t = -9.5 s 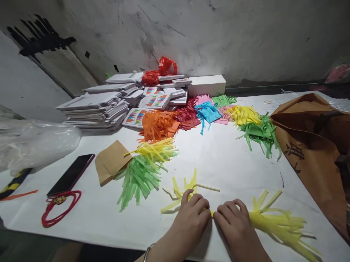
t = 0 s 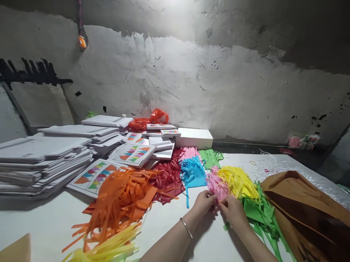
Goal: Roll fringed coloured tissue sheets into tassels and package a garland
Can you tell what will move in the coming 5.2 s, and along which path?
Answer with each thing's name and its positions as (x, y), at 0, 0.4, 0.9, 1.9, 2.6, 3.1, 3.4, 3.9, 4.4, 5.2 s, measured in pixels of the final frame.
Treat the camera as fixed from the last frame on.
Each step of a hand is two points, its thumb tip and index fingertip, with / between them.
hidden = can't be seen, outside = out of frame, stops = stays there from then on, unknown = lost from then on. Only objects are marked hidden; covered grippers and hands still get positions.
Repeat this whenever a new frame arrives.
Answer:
stack of pink fringed tissue: (218, 187) (218, 188) (217, 187) (219, 187) (222, 191) (223, 195) (223, 198) (226, 201) (220, 188) (230, 176)
pink fringed tissue sheet: hidden hidden hidden hidden hidden hidden hidden hidden (238, 213) outside
left hand: (217, 194)/(218, 196) (217, 195)/(217, 195) (218, 195)/(217, 195) (223, 204)/(225, 206) (229, 205)/(227, 205) (231, 206)/(229, 206) (231, 209)/(229, 209) (227, 204)/(225, 203) (201, 174)/(201, 174) (236, 180)/(233, 174)
right hand: (217, 201)/(221, 205) (220, 198)/(222, 202) (218, 194)/(220, 197) (225, 197)/(227, 196) (232, 197)/(232, 195) (235, 197)/(234, 195) (235, 199)/(234, 197) (238, 203)/(238, 200) (278, 214)/(274, 213) outside

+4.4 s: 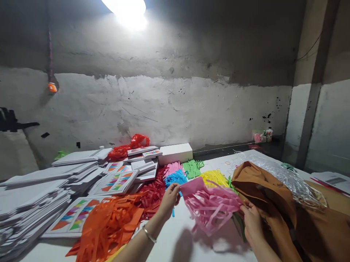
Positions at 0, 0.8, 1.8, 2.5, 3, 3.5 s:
stack of pink fringed tissue: (194, 190) (197, 178) (200, 190) stops
pink fringed tissue sheet: (216, 207) (241, 241) outside outside outside outside
left hand: (180, 184)/(181, 183) (207, 180)/(205, 176) outside outside outside outside
right hand: (241, 198)/(240, 198) (263, 237)/(261, 226) outside outside outside outside

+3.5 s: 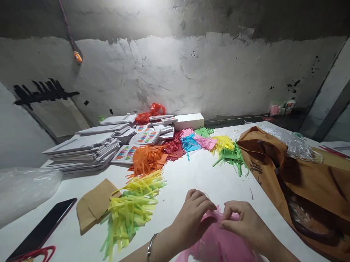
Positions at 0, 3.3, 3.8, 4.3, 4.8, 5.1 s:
pink fringed tissue sheet: (215, 239) (220, 193) (204, 207) (204, 220) (202, 221) (205, 224)
left hand: (217, 218)/(217, 213) (209, 188)/(215, 186) (157, 222)/(175, 198) (198, 239)/(201, 242) (186, 235)/(188, 217) (199, 250)/(202, 244)
right hand: (222, 223)/(228, 225) (237, 189)/(228, 189) (219, 223)/(209, 217) (216, 241)/(211, 234) (219, 239)/(213, 239) (223, 244)/(213, 242)

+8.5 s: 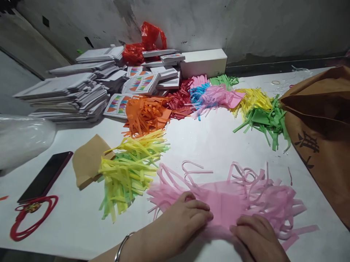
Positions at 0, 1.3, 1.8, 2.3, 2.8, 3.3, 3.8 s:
pink fringed tissue sheet: (222, 207) (218, 210) (217, 207) (213, 209) (216, 211) (211, 211) (212, 212)
left hand: (205, 223)/(214, 226) (207, 216)/(209, 220) (201, 197)/(198, 205) (206, 210)/(206, 214) (199, 205)/(198, 212) (203, 212)/(206, 213) (203, 209)/(203, 212)
right hand: (241, 229)/(232, 228) (239, 226)/(224, 220) (233, 201)/(233, 205) (224, 218)/(214, 218) (236, 211)/(233, 217) (219, 215)/(214, 223) (232, 217)/(220, 216)

